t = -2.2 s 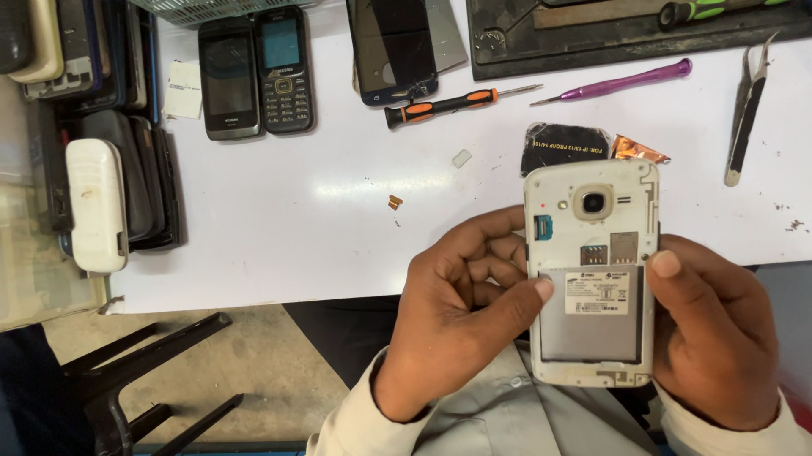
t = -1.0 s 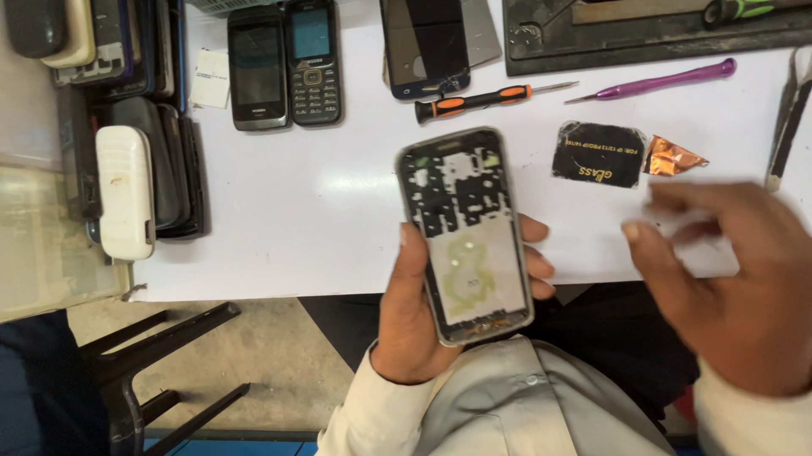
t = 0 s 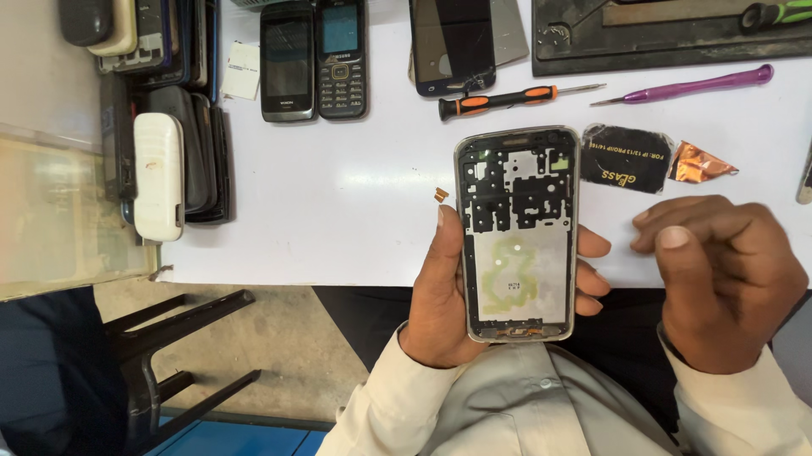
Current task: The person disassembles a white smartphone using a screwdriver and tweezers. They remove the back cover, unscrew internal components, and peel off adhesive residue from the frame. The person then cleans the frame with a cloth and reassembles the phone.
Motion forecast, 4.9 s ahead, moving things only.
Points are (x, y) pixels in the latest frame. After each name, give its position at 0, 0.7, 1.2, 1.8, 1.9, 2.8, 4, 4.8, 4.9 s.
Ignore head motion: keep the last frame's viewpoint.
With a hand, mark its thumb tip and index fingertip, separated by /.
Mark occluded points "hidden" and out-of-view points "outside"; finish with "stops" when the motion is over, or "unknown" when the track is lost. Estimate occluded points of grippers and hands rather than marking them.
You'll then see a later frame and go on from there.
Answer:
white smartphone frame: (518, 234) (548, 249) (554, 222) (597, 186) (595, 184) (587, 190) (553, 186) (541, 186) (546, 185)
left hand: (435, 205)/(558, 223) (463, 204)/(582, 215) (478, 198)/(550, 195) (553, 309)/(569, 246) (562, 311)/(569, 253) (565, 316)/(568, 257) (548, 277)/(550, 265) (543, 267)/(549, 256) (542, 265)/(549, 254)
right hand: (677, 227)/(673, 249) (670, 229)/(678, 236) (621, 287)/(608, 304) (653, 269)/(618, 282) (643, 273)/(615, 281) (632, 292)/(610, 293) (620, 300)/(587, 280) (645, 260)/(585, 257) (661, 261)/(590, 243)

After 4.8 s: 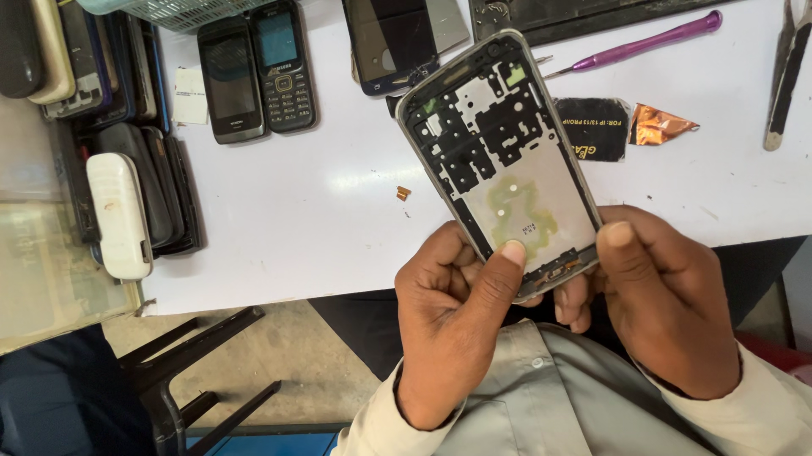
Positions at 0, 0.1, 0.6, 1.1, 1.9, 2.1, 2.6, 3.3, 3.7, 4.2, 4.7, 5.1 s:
white smartphone frame: (502, 168) (505, 168) (494, 166) (521, 172) (548, 176) (554, 178) (581, 207) (593, 228) (579, 243) (584, 235) (588, 228) (578, 242)
left hand: (510, 251)/(518, 238) (509, 249)/(518, 236) (507, 247)/(513, 243) (518, 251)/(540, 243) (495, 245)/(520, 208) (497, 246)/(523, 210) (524, 257)/(549, 265) (509, 270)/(526, 217) (507, 276)/(499, 192) (511, 275)/(506, 198) (531, 264)/(532, 206) (485, 217)/(489, 169)
right hand: (614, 229)/(559, 232) (625, 229)/(558, 219) (555, 267)/(556, 215) (640, 226)/(582, 229) (673, 239)/(614, 238) (680, 244)/(624, 242) (629, 254)/(603, 238) (641, 279)/(616, 268) (624, 292)/(607, 272) (640, 263)/(601, 255) (639, 256)/(606, 229) (638, 275)/(610, 249)

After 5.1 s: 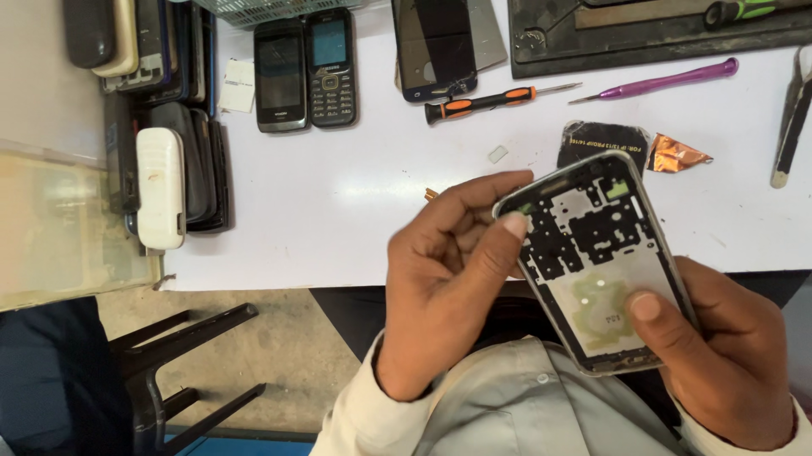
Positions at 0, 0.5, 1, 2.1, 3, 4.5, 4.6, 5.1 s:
white smartphone frame: (596, 263) (578, 245) (361, 250) (355, 238) (541, 389) (469, 266) (470, 264) (548, 237)
crumpled copper foil sheet: (676, 155) (676, 155) (676, 155) (543, 192) (605, 236) (602, 222) (606, 221) (670, 205)
left hand: (514, 228)/(520, 184) (550, 244)/(507, 176) (366, 246)/(366, 176) (344, 229)/(363, 167) (553, 278)/(547, 214) (414, 180)/(520, 190) (417, 175)/(517, 183) (495, 213)/(499, 185)
right hand: (649, 303)/(622, 276) (602, 294)/(614, 280) (664, 186)/(687, 134) (564, 155)/(530, 188) (617, 251)/(611, 218) (628, 237)/(619, 208) (628, 237)/(618, 213) (706, 205)/(699, 212)

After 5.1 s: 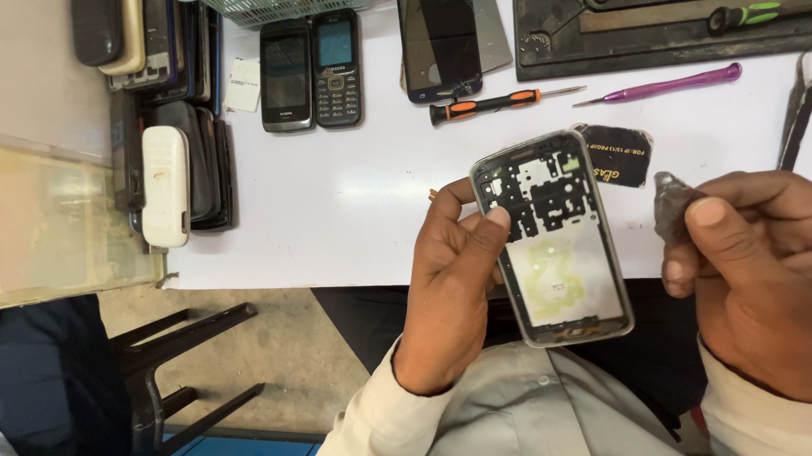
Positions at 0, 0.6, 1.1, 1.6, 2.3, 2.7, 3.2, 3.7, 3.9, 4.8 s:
white smartphone frame: (552, 239) (550, 225) (550, 216) (540, 198) (533, 201) (546, 207) (552, 221) (548, 224) (552, 224) (553, 218)
crumpled copper foil sheet: (675, 208) (640, 242) (565, 246) (564, 236) (555, 251) (555, 251) (568, 254) (563, 259) (565, 259) (565, 250)
left hand: (499, 215)/(503, 187) (528, 241)/(492, 169) (542, 247)/(514, 176) (529, 237)/(507, 177) (531, 237)/(515, 184) (537, 239)/(523, 188) (541, 237)/(535, 205) (541, 233)/(533, 199) (538, 232)/(534, 200) (521, 250)/(523, 183)
right hand: (710, 209)/(704, 216) (665, 241)/(655, 237) (574, 250)/(593, 240) (563, 247)/(590, 251) (563, 259)/(586, 228) (563, 250)/(599, 238) (564, 261)/(594, 216) (597, 250)/(579, 232) (572, 276)/(575, 236) (569, 274)/(616, 200)

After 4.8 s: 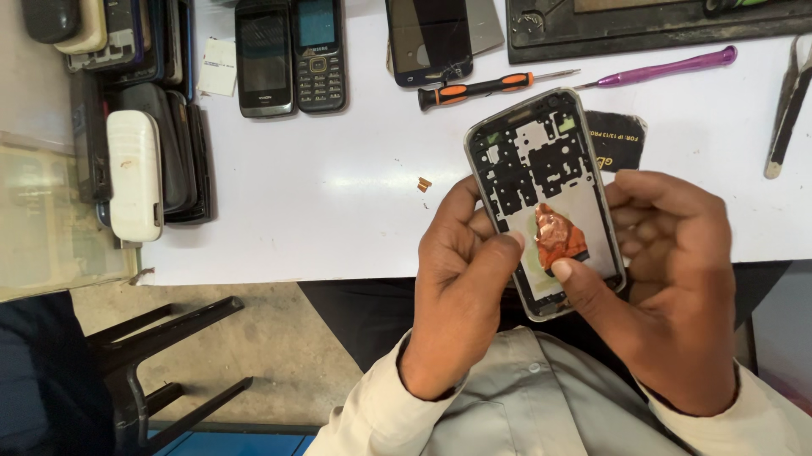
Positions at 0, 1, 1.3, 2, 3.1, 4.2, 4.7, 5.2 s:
white smartphone frame: (546, 205) (464, 207) (474, 199) (365, 186) (329, 199) (361, 209) (352, 214) (360, 206)
crumpled copper foil sheet: (558, 238) hidden hidden outside stops
black card with gold lettering: (617, 141) (617, 141) (617, 141) (602, 140) outside (762, 10) stops
left hand: (513, 238)/(515, 170) (440, 229)/(435, 182) (444, 229)/(440, 178) (338, 218)/(330, 170) (304, 230)/(299, 189) (331, 233)/(329, 189) (320, 238)/(321, 195) (331, 228)/(332, 186)
right hand: (561, 262)/(609, 185) outside outside (608, 176)/(622, 104) outside (516, 53)/(506, 37) (460, 172)/(468, 163) outside

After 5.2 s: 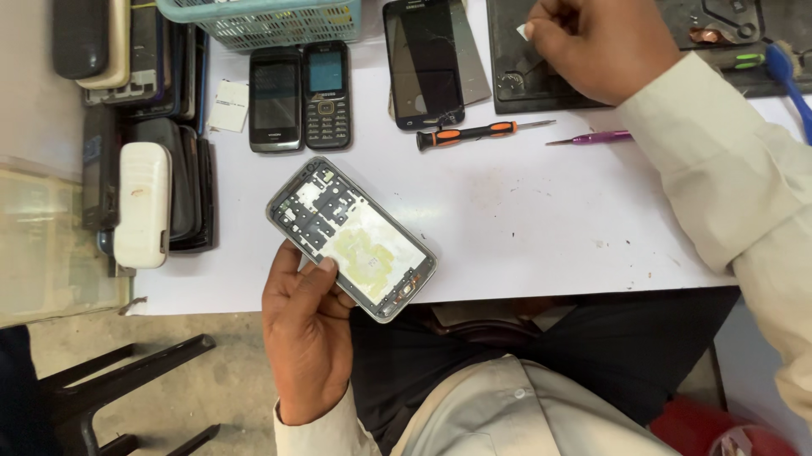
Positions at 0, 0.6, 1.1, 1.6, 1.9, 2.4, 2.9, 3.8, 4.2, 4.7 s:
white smartphone frame: (351, 239) (355, 237) (312, 247) (276, 270) (305, 264) (334, 255) (370, 247) (492, 188) (546, 156) (586, 178)
purple screwdriver: (606, 136) (606, 136) (606, 136) (606, 136) (606, 136) (613, 120) (583, 79) (634, 61) stops
left hand: (324, 261)/(324, 221) (326, 259)/(326, 218) (278, 275)/(281, 233) (265, 297)/(254, 240) (283, 286)/(279, 238) (310, 274)/(305, 228) (343, 266)/(338, 225) (455, 213)/(451, 159) (490, 103)/(503, 83) (523, 112)/(541, 96)
right hand: (529, 30)/(545, 44) (460, 18)/(475, 21) (569, 205)/(556, 170) (799, 254)/outside (705, 215)/(712, 181) (607, 137)/(607, 123) (609, 81)/(605, 73) (543, 227)/(529, 222) (583, 201)/(566, 199) (636, 232)/(619, 221)

